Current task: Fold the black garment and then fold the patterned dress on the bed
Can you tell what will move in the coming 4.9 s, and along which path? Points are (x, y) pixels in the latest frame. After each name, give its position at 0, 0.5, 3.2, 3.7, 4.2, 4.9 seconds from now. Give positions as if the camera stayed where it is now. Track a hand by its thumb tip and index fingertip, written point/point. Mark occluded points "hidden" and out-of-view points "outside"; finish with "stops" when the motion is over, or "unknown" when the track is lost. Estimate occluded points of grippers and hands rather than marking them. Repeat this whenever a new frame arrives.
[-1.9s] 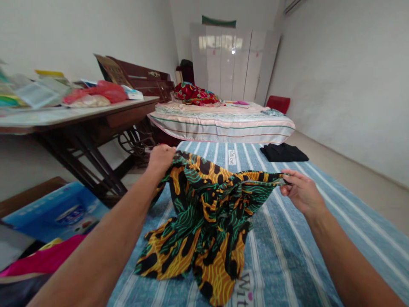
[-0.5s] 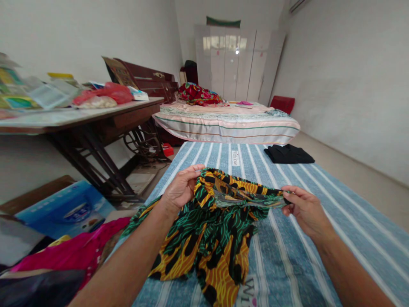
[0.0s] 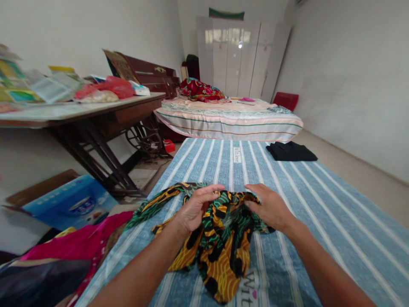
yellow, green and black patterned dress: (219, 232) (219, 231) (224, 210) (218, 204) (220, 215) (229, 215)
left hand: (220, 198)/(224, 188) (219, 217)/(226, 209) (216, 165)/(215, 163) (231, 244)/(237, 237) unknown
right hand: (249, 202)/(243, 190) (250, 182)/(243, 181) (292, 145)/(286, 143) unknown

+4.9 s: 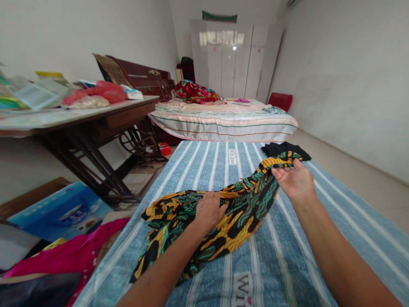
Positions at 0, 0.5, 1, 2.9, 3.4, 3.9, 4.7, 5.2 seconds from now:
yellow, green and black patterned dress: (224, 220) (224, 217) (231, 223) (192, 178) (192, 173) (218, 180) (211, 184) (212, 179)
left hand: (224, 206)/(221, 201) (223, 191)/(224, 197) (234, 199)/(237, 198) (191, 215)/(190, 204) (181, 206)/(185, 199) (193, 198)/(193, 197) (171, 205)/(170, 200) (173, 209)/(174, 205)
right hand: (294, 160)/(286, 158) (299, 160)/(291, 158) (298, 158)/(290, 156) (220, 176)/(224, 176) (239, 152)/(239, 153) unknown

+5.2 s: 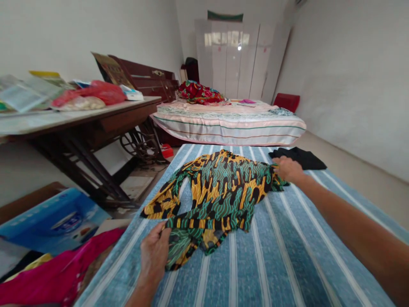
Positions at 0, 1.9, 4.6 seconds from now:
yellow, green and black patterned dress: (216, 192) (224, 197) (222, 202)
left hand: (171, 229)/(172, 222) (177, 232)/(182, 226) (184, 239)/(181, 255)
right hand: (277, 168)/(275, 164) (291, 187)/(292, 186) (271, 163)/(272, 162)

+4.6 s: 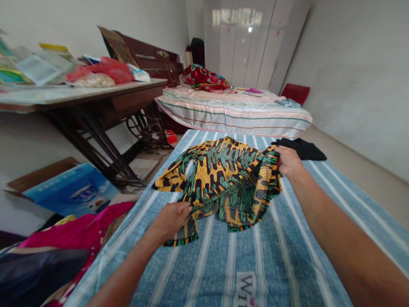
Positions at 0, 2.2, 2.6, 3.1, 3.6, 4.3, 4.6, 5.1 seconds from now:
yellow, green and black patterned dress: (224, 179) (215, 190) (215, 189) (215, 189) (217, 185) (218, 188) stops
left hand: (189, 207)/(186, 219) (141, 236)/(145, 232) (139, 232)/(138, 231) (218, 256)/(226, 243) (219, 228)/(218, 237) (220, 254)/(218, 241) (210, 244)/(214, 249) (214, 231)/(209, 242)
right hand: (271, 148)/(272, 147) (254, 218)/(243, 218) (251, 215)/(243, 207) (255, 201)/(261, 208) (262, 222)/(254, 220) (239, 234)/(243, 243) (249, 258)/(240, 251) outside

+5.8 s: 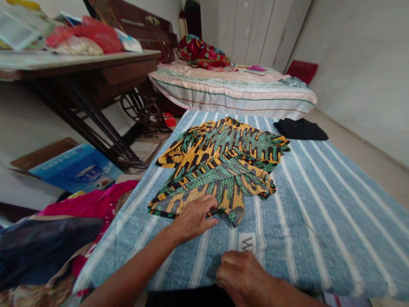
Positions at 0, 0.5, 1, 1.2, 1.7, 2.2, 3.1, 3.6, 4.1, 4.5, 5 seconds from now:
yellow, green and black patterned dress: (219, 166) (218, 166) (218, 164) (219, 164) (216, 167) (217, 169) (219, 169) (219, 167) (231, 169) stops
left hand: (213, 221)/(215, 214) (210, 217)/(214, 212) (212, 220)/(222, 207) (211, 220)/(219, 217) (216, 238)/(216, 238) (241, 238)/(241, 241) (236, 234)/(241, 222) (236, 231)/(236, 240) (236, 238)/(238, 245) (237, 244)/(239, 249) (237, 247)/(238, 252)
right hand: (220, 289)/(224, 292) (236, 214)/(226, 211) (241, 212)/(239, 221) (241, 216)/(242, 229) (265, 204)/(258, 205) (267, 196)/(260, 198) (241, 236)/(242, 246) (245, 166)/(252, 168) (313, 204)/(309, 203) (326, 223)/(324, 221) (328, 237)/(329, 244)

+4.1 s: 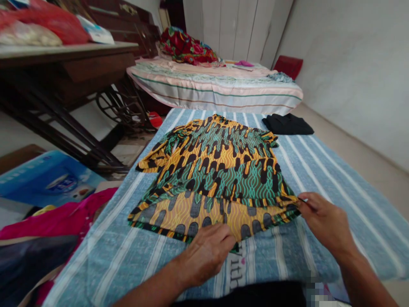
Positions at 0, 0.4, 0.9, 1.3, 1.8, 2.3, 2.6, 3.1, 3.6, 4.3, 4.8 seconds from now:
left hand: (225, 244)/(227, 252) (225, 251)/(228, 256) (225, 255)/(227, 260) (230, 261)/(228, 260) (229, 257)/(228, 260) (207, 240)/(214, 237) (143, 222)/(147, 213) (136, 217)/(143, 206) (136, 213)/(141, 206) (142, 218)/(141, 205) (133, 217)/(139, 209)
right hand: (301, 202)/(297, 200) (313, 220)/(312, 218) (316, 232)/(317, 238) (258, 217)/(255, 211) (260, 226)/(256, 229) (262, 231)/(263, 244) (246, 235)/(240, 234) (243, 222)/(237, 229) (241, 215)/(236, 218) stops

